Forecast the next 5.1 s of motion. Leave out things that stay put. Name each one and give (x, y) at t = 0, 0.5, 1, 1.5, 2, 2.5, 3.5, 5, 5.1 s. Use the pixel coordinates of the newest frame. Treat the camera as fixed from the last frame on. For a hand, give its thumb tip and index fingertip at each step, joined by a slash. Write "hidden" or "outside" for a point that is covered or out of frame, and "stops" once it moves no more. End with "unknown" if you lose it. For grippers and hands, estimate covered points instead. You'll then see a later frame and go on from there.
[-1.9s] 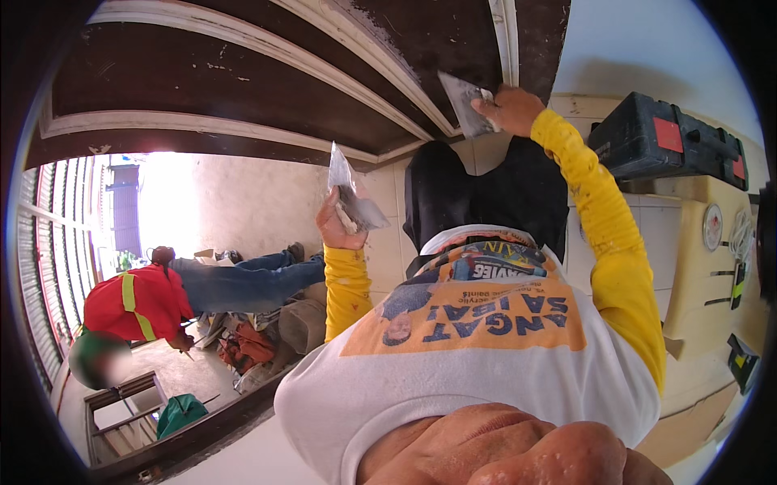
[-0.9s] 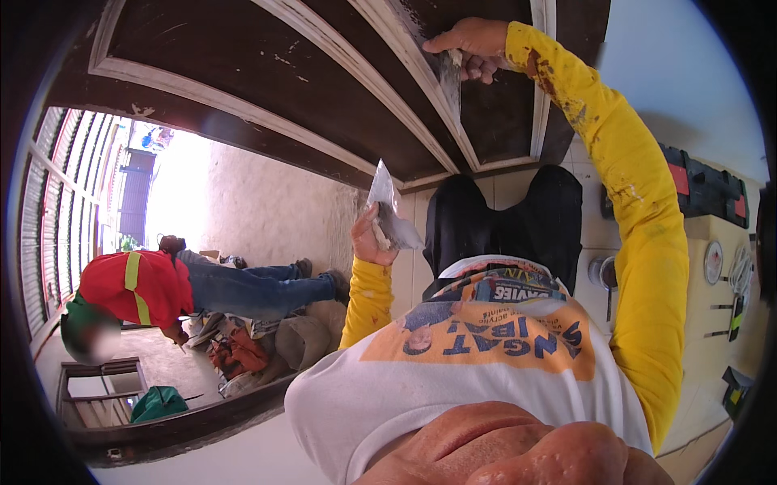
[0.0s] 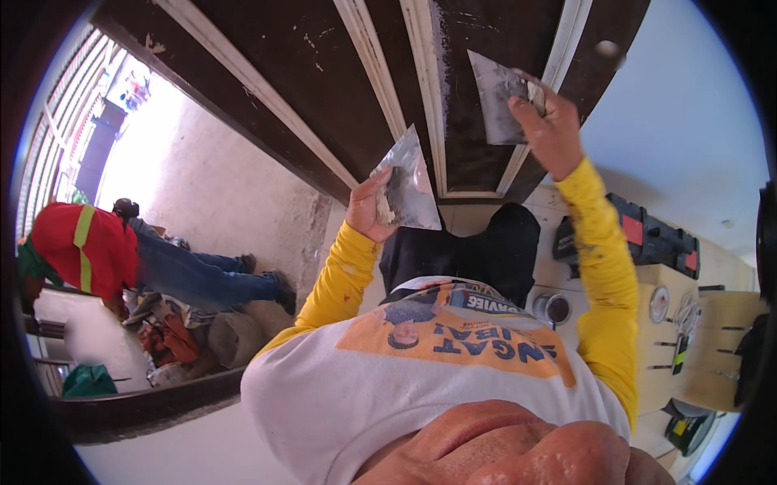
wide metal putty scraper: (406, 184) (387, 197) (386, 203) (397, 165) (396, 148) (429, 166) (439, 122) (371, 194) (365, 184)
wide metal putty scraper: (501, 97) (486, 43) (463, 31) (488, 110) (491, 165) (477, 175) (466, 207) (503, 178) (496, 179)
left hand: (383, 170)/(403, 166) (364, 185)/(379, 180) (362, 193)/(378, 190) (363, 161)/(380, 143) (357, 140)/(371, 126) (410, 166)/(409, 149) (430, 133)/(420, 103) (381, 217)/(388, 209) (366, 206)/(368, 197)
right hand: (514, 102)/(508, 84) (517, 85)/(484, 74) (506, 64)/(473, 58) (526, 138)/(524, 103) (499, 184)/(503, 161) (493, 197)/(496, 181) (498, 218)/(495, 209) (523, 192)/(510, 179) (509, 193)/(498, 185)

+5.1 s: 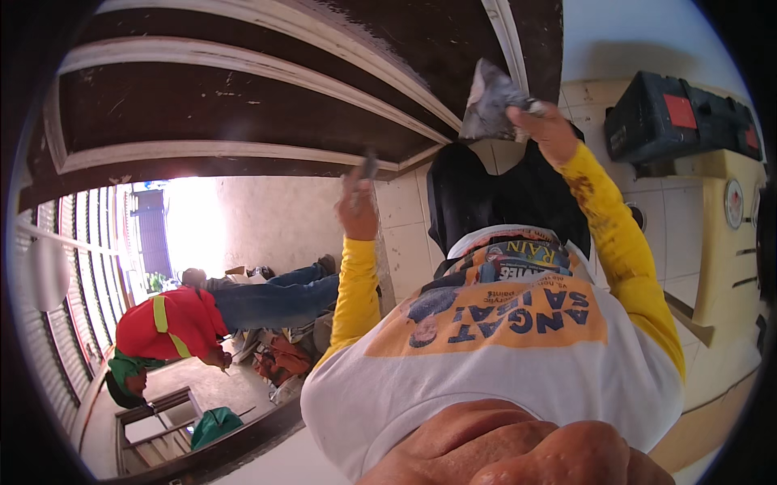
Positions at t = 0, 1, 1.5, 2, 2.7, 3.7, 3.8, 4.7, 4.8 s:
wide metal putty scraper: (367, 169) (384, 213) (417, 167) (425, 154) (398, 204) (394, 210) (394, 212) (429, 175) (428, 162)
wide metal putty scraper: (492, 104) (452, 118) (465, 166) (469, 170) (445, 102) (463, 118) (458, 113) (452, 151) (461, 154)
left hand: (377, 189)/(376, 178) (375, 220)/(370, 212) (389, 155)/(399, 141) (429, 178)/(428, 160) (399, 214)/(396, 203) (392, 218)/(388, 207) (392, 221)/(388, 209) (412, 167)/(427, 150) (412, 157)/(433, 143)
right hand: (512, 115)/(500, 109) (456, 129)/(450, 116) (500, 183)/(462, 175) (488, 129)/(459, 138) (452, 113)/(448, 95) (447, 97)/(450, 94) (438, 93)/(443, 90) (493, 168)/(456, 163) (492, 178)/(453, 176)

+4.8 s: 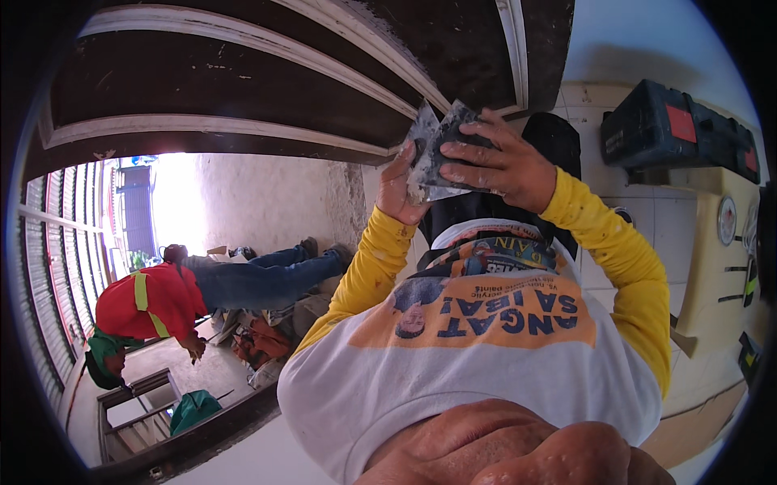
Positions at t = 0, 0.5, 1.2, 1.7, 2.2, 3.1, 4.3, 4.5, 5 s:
wide metal putty scraper: (421, 152) (424, 107) (408, 96) (379, 93) (403, 131) (385, 141) (379, 190) stops
wide metal putty scraper: (456, 145) (521, 85) (556, 56) (484, 109) (458, 16) (435, 160) (445, 103) (470, 118) (456, 108)
left hand: (405, 145)/(428, 132) (386, 108)/(401, 88) (368, 102)/(379, 81) (338, 91)/(357, 74) (399, 128)/(418, 140) (405, 166)/(387, 149) (378, 201)/(374, 189) stops
right hand: (486, 173)/(447, 168) (527, 119)/(544, 86) (578, 97)/(588, 68) (497, 135)/(477, 114) (483, 14)/outside (446, 119)/(420, 118) (449, 120)/(443, 102) (474, 134)/(471, 115) (432, 81)/(447, 80)

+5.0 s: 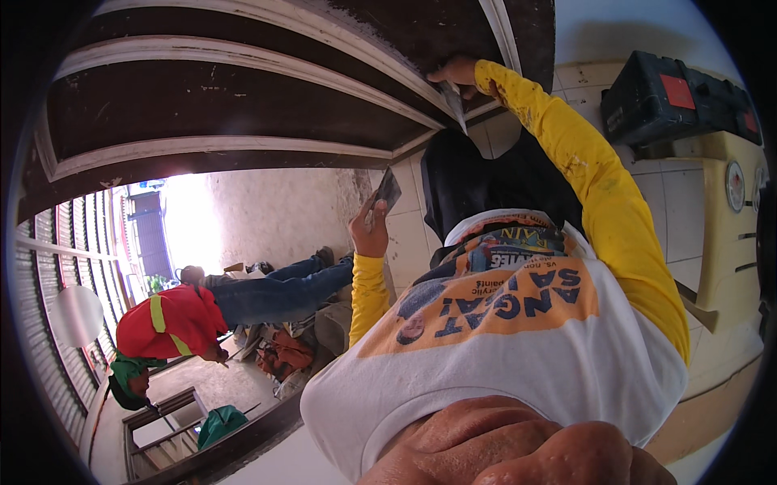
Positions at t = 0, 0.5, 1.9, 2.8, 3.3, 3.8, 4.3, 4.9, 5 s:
wide metal putty scraper: (385, 194) (394, 189) (433, 138) (353, 119) (384, 127) (360, 107) (373, 116) (374, 120) (339, 104)
wide metal putty scraper: (454, 103) (470, 30) (464, 92) (450, 95) (428, 93) (440, 129) (445, 123) (466, 165) (471, 129)
left hand: (381, 203)/(375, 193) (392, 199)/(379, 186) (444, 165)/(440, 144) (344, 153)/(344, 118) (394, 150)/(374, 119) (379, 134)/(341, 108) (337, 126)/(347, 103) (341, 111)/(360, 101) (304, 130)/(314, 104)
right hand: (427, 79)/(442, 76) outside (483, 77)/(462, 80) (481, 84)/(467, 64) (454, 86)/(449, 58) (450, 123)/(442, 98) (458, 142)/(448, 110) (470, 139)/(452, 129) (496, 105)/(471, 98)

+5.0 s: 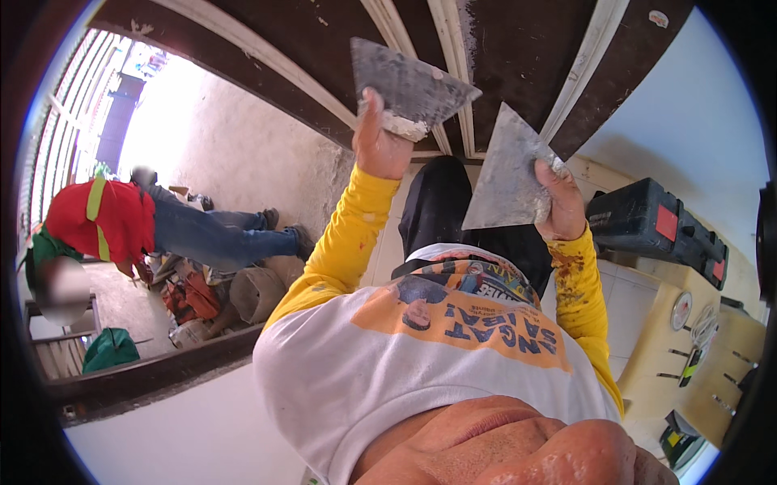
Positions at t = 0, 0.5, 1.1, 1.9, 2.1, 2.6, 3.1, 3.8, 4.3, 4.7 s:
wide metal putty scraper: (407, 87) (425, 171) (352, 252) (358, 252) (353, 260) (355, 258) (356, 258) (359, 260) (363, 264) (362, 258)
wide metal putty scraper: (510, 173) (552, 136) (475, 113) (480, 145) (481, 132) (484, 120) (482, 97) (487, 144) stops
left hand: (361, 91)/(383, 73) (414, 181)/(427, 167) (350, 251)/(344, 248) (360, 247)/(353, 243) (355, 256)/(348, 251) (356, 253)/(347, 253) (357, 254)/(348, 255) (359, 256)/(353, 251) (362, 262)/(358, 257) (360, 255)/(353, 252)
right hand: (542, 167)/(523, 150) (581, 146)/(567, 123) (474, 128)/(477, 112) (477, 121)/(475, 121) (478, 101)/(475, 108) (482, 78)/(483, 98) (486, 57)/(484, 73) (495, 124)/(487, 120) (487, 145)/(482, 134) (482, 116)/(478, 120)

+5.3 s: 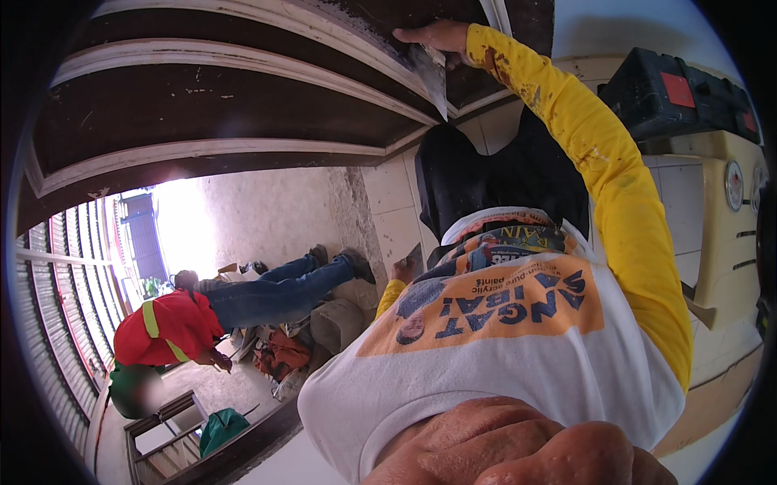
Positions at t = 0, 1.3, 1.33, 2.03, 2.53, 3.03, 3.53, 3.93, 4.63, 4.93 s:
wide metal putty scraper: (414, 259) (407, 154) (411, 150) (327, 137) (246, 130) (266, 118) (372, 134) (417, 167) (392, 205) (379, 192)
wide metal putty scraper: (432, 75) (411, 105) (419, 110) (485, 89) (535, 123) (532, 123) (478, 160) (482, 142) (440, 101) (529, 93)
left hand: (412, 257)/(407, 252) (404, 181)/(397, 151) (403, 168)/(398, 139) (312, 160)/(317, 136) (210, 154)/(220, 114) (234, 138)/(240, 107) (367, 154)/(358, 139) (401, 181)/(414, 165) (392, 215)/(387, 205) (378, 203)/(370, 198)
right hand: (391, 38)/(415, 46) (464, 117)/(411, 113) (467, 126)/(414, 127) (510, 97)/(505, 75) (553, 117)/(541, 106) (557, 121)/(543, 109) (509, 142)/(482, 137) (497, 112)/(471, 110) (453, 124)/(444, 111) (534, 115)/(533, 99)

